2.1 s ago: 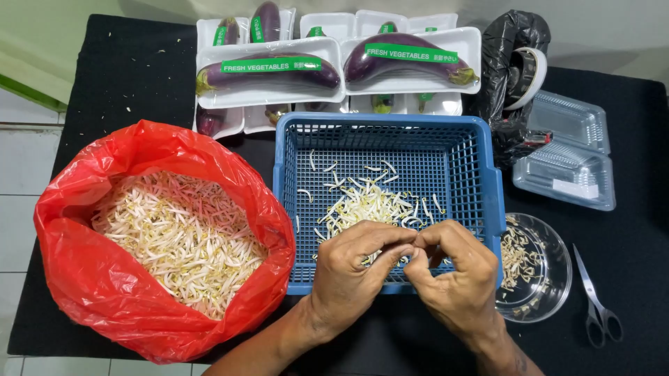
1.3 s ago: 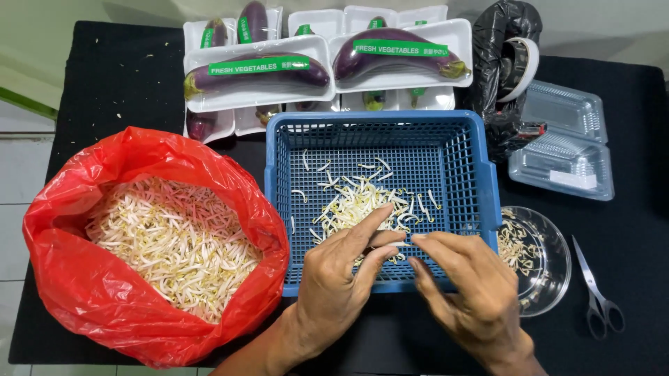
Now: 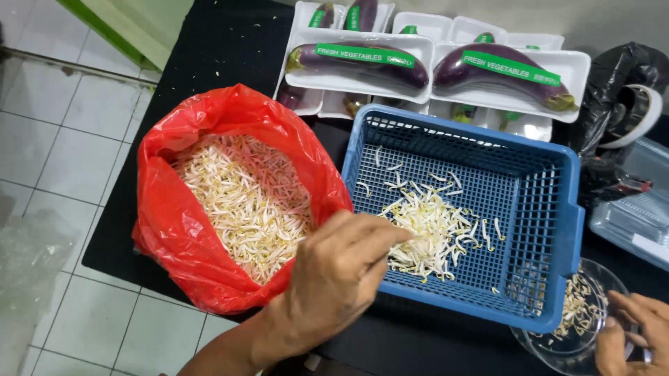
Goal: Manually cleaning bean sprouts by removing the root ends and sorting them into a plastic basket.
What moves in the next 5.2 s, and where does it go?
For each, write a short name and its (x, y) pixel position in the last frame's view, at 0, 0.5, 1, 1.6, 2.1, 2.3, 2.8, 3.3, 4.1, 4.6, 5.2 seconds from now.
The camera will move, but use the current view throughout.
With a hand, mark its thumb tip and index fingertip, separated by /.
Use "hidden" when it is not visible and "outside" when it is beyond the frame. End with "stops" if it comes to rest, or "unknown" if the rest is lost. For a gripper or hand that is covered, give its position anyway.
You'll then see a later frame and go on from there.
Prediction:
white bean sprout: hidden hidden hidden (417, 233) (447, 238) (458, 236) (469, 254) (440, 269) hidden hidden hidden
white bean sprout: hidden hidden hidden hidden hidden hidden hidden hidden hidden (336, 202) (444, 233)
left hand: (380, 246)/(407, 229) (259, 185)/(269, 186) (278, 187)/(281, 185) (413, 233)/(417, 225) (452, 243)/(453, 236) (466, 251)/(466, 232) (475, 258)/(474, 250) (473, 273)/(460, 268) (262, 178)/(265, 185) (336, 206)/(341, 202) (436, 230)/(439, 227)

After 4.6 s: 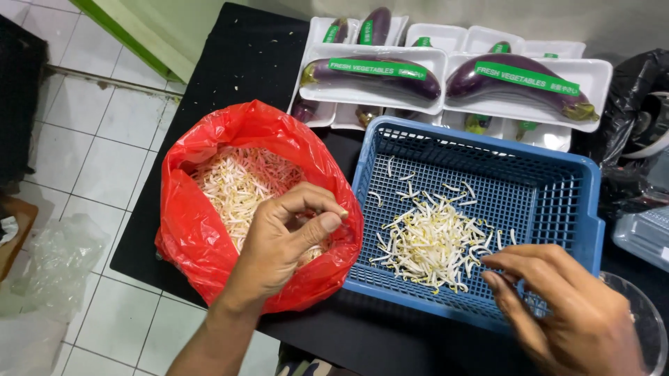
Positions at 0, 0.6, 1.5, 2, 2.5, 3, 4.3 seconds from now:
white bean sprout: (341, 215) (446, 248) hidden hidden hidden hidden hidden
white bean sprout: hidden hidden hidden hidden hidden (411, 246) (503, 306)
left hand: (340, 219)/(345, 215) (438, 245)/(441, 242) (453, 265)/(430, 255) (253, 187)/(260, 177) (246, 177)/(251, 180) (407, 247)/(408, 242) (511, 302)/(497, 299)
right hand: (485, 281)/(485, 263) (460, 261)/(459, 253) (663, 360)/(627, 327) unknown

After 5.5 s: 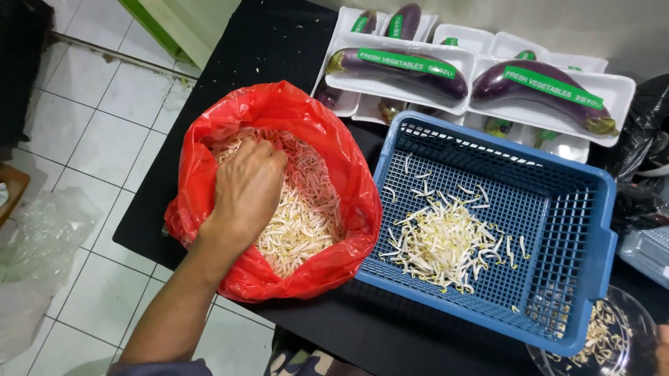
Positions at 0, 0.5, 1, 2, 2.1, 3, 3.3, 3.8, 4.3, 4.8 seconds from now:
small bunch of bean sprouts: hidden hidden hidden (300, 178) (298, 178) (318, 184) (336, 192) (475, 277) (482, 282) (489, 230)
left hand: (275, 173)/(276, 176) (283, 191)/(276, 187) (288, 180)/(281, 188) (314, 179)/(308, 185) (310, 175)/(311, 181) (320, 183)/(319, 184) (338, 199)/(341, 182) (481, 283)/(476, 274) (486, 280)/(480, 277) (492, 233)/(493, 229)

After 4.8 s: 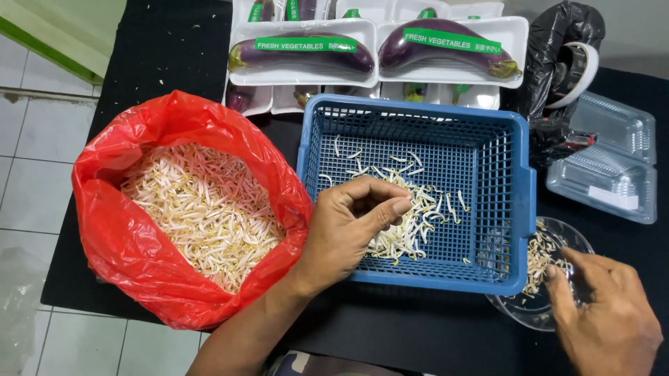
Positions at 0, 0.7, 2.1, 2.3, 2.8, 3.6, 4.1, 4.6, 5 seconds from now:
small bunch of bean sprouts: (406, 201) (399, 189) (429, 236) (427, 230) hidden hidden hidden hidden hidden
white bean sprout: hidden hidden hidden hidden hidden hidden (371, 236) (404, 234) (415, 223)
left hand: (408, 203)/(409, 198) (393, 193)/(401, 192) (456, 242)/(452, 229) (449, 241)/(446, 236) (432, 240)/(427, 202) (228, 186)/(228, 182) (369, 238)/(365, 233) (402, 233)/(393, 230) (418, 230)/(412, 225)
right hand: (553, 270)/(572, 247) (402, 241)/(401, 249) (447, 240)/(459, 233) (447, 245)/(452, 242) (568, 258)/(560, 264) (554, 242)/(556, 211) (403, 252)/(406, 220) (408, 232)/(415, 231) (489, 230)/(476, 244)

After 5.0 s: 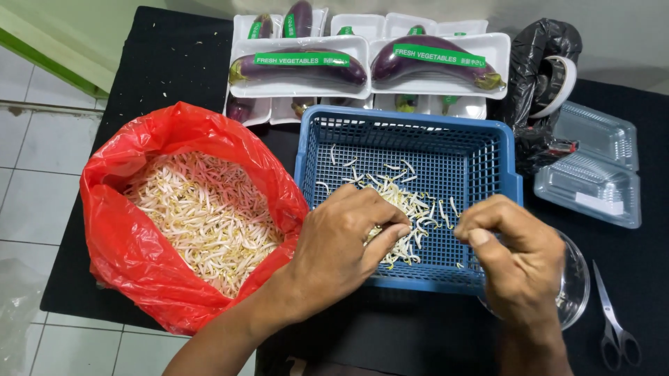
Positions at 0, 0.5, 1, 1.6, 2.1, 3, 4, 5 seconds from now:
small bunch of bean sprouts: hidden hidden hidden (193, 179) (357, 202) (321, 188) (299, 202) (410, 206)
left hand: (409, 231)/(403, 227) (212, 187)/(220, 180) (213, 171)/(218, 177) (199, 180)/(199, 174) (352, 196)/(354, 189) (305, 174)/(313, 166) (295, 175)/(315, 164) (408, 209)/(417, 204)
right hand: (475, 229)/(463, 244) (572, 272)/(572, 258) (547, 254)/(554, 215) (478, 237)/(478, 202) (368, 245)/(363, 207) (340, 230)/(339, 225) (365, 217)/(358, 210) (419, 229)/(424, 215)

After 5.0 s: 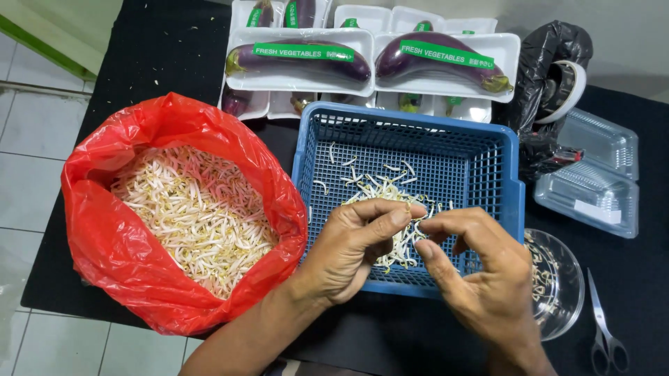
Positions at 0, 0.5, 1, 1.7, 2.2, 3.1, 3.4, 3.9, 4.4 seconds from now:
small bunch of bean sprouts: (410, 214) (415, 211) (419, 214) (391, 220) (386, 223) (380, 220) (373, 217) (393, 229) (395, 235)
left hand: (407, 217)/(417, 212) (425, 217)/(428, 209) (434, 219)/(429, 218) (358, 162)/(430, 169) (393, 201)/(418, 172) (378, 190)/(397, 160) (365, 187)/(389, 158) (371, 180)/(410, 172) (410, 235)/(410, 232)
right hand: (419, 239)/(424, 225) (429, 214)/(440, 215) (458, 229)/(456, 231) (443, 259)/(449, 239) (396, 245)/(392, 221) (419, 234)/(413, 227) (437, 235)/(430, 230) (404, 233)/(403, 202) (411, 238)/(420, 231)

